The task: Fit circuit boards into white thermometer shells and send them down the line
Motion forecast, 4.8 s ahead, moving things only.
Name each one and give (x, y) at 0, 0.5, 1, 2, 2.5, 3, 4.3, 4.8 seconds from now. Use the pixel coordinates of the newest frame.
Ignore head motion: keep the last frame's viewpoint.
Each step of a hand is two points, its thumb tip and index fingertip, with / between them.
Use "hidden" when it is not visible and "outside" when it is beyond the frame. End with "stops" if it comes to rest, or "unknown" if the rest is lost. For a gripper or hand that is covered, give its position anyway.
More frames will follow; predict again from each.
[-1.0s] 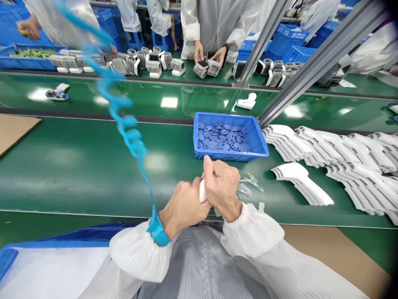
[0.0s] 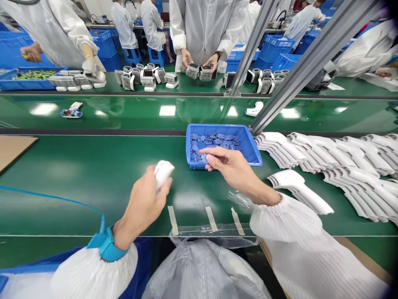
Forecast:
white infrared thermometer: (162, 174) (194, 185) (198, 193) (183, 197) (182, 118) stops
thermometer body with circuit board: (72, 111) (72, 111) (72, 111) (72, 111) (107, 99) (122, 99) (200, 209) (190, 212)
white thermometer half shell: (297, 184) (297, 184) (297, 184) (297, 184) (297, 184) (297, 184) (297, 184) (263, 192)
small blue oval cap: (204, 154) (189, 172) (174, 189) (167, 182) hidden hidden hidden hidden
left hand: (170, 180)/(163, 175) (197, 185)/(193, 183) (182, 177)/(180, 192) (174, 172)/(171, 187) (124, 110)/(122, 118) (127, 114)/(126, 116) (192, 195)/(189, 191) (188, 192)/(192, 192)
right hand: (206, 157)/(198, 154) (196, 180)/(186, 173) (204, 194)/(200, 190) (182, 205)/(184, 205) (199, 198)/(197, 189) (198, 192)/(197, 189) (233, 189)/(233, 196) unknown

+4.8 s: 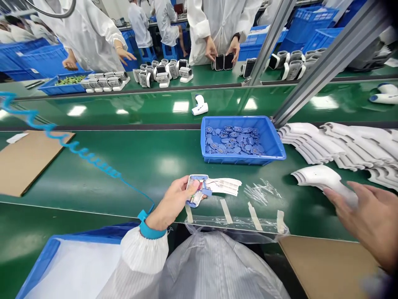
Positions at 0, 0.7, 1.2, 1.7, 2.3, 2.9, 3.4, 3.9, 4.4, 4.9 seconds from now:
thermometer body with circuit board: (208, 188) (204, 190) (207, 196) (190, 202) (186, 200) (175, 173) (179, 162) (233, 197) (245, 181) (237, 187)
white thermometer half shell: (272, 183) (220, 193) (211, 196) (200, 200) (202, 193) (181, 182) (183, 175) (211, 201) (215, 185) (212, 191)
small blue oval cap: hidden hidden hidden hidden hidden hidden (217, 136) (230, 161) (234, 170) (229, 169)
left hand: (203, 181)/(206, 182) (206, 185)/(210, 183) (206, 200)/(202, 179) (207, 206)/(201, 202) (210, 200)/(208, 192) (174, 184)/(174, 172) (189, 177)/(183, 171) (223, 171)/(223, 184) (224, 182)/(223, 178) (223, 178)/(223, 180)

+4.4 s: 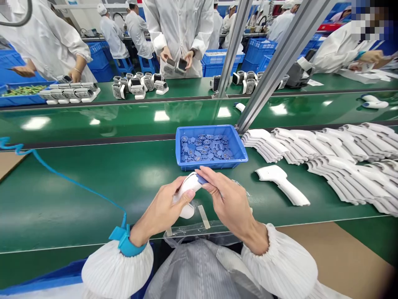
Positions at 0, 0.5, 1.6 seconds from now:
thermometer body with circuit board: (189, 191) (187, 198) (182, 201)
white thermometer half shell: (189, 194) (187, 200) (181, 204)
left hand: (194, 190)/(196, 186) (193, 186)/(196, 188) (174, 181)/(170, 195)
right hand: (209, 183)/(197, 166) (203, 181)/(196, 165) (183, 200)/(184, 202)

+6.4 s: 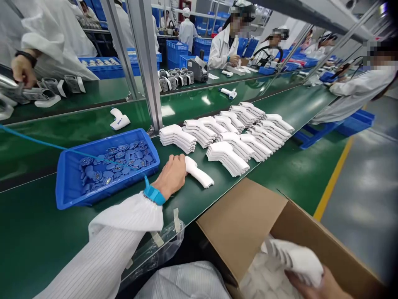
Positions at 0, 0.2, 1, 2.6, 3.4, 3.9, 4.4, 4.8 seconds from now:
white thermometer half shell: (197, 169) (193, 184) (183, 182) stops
small stack of white shells: (198, 173) (194, 187) (185, 186) stops
thick stack of white shells: (294, 259) (254, 193) (201, 170) stops
left hand: (185, 172)/(185, 164) (179, 183)/(182, 176) (143, 205)/(146, 193) outside unknown
right hand: (292, 256)/(305, 252) (240, 194)/(251, 176) (182, 197)/(181, 189) unknown

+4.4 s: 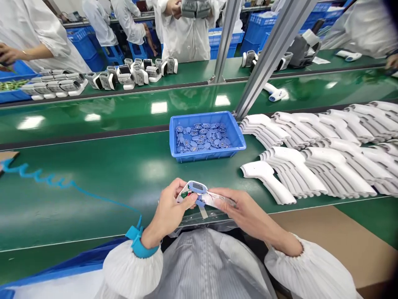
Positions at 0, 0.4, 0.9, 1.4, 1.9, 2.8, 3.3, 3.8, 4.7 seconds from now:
thermometer body with circuit board: (200, 194) (196, 190) (189, 180) (191, 182) (190, 190) (163, 200) (158, 205) (166, 196) (140, 174)
white thermometer half shell: (266, 174) (266, 174) (266, 174) (258, 175) (197, 194) (184, 198) (179, 198) (185, 195) (166, 180)
left hand: (198, 195)/(194, 194) (196, 194)/(197, 191) (187, 176)/(190, 177) (191, 179)/(198, 177) (198, 193)/(199, 182) (192, 201)/(188, 189) (190, 200)/(188, 192) (194, 198)/(192, 196) (168, 174)/(170, 176)
right hand: (214, 196)/(206, 196) (208, 184)/(205, 190) (244, 182)/(249, 178) (255, 186)/(265, 175) (198, 197)/(202, 188) (182, 186)/(187, 187) (174, 167)/(184, 187) (178, 167)/(185, 186) (183, 148)/(177, 152)

